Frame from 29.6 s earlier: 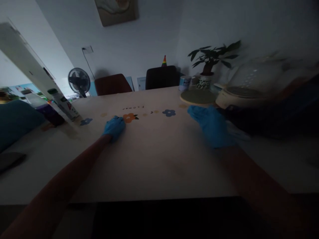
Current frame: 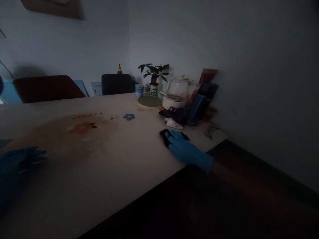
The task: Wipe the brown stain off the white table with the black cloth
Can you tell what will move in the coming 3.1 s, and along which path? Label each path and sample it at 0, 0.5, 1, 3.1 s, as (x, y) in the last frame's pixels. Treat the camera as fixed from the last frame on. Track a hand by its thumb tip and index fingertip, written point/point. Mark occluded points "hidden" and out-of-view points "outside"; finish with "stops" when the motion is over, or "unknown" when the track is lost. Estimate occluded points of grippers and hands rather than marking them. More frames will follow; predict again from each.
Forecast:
black cloth: (172, 137) (143, 115) (136, 111) (153, 145)
right hand: (169, 144)/(163, 134) (138, 122)/(138, 116) (129, 118)/(128, 113) (150, 158)/(144, 144)

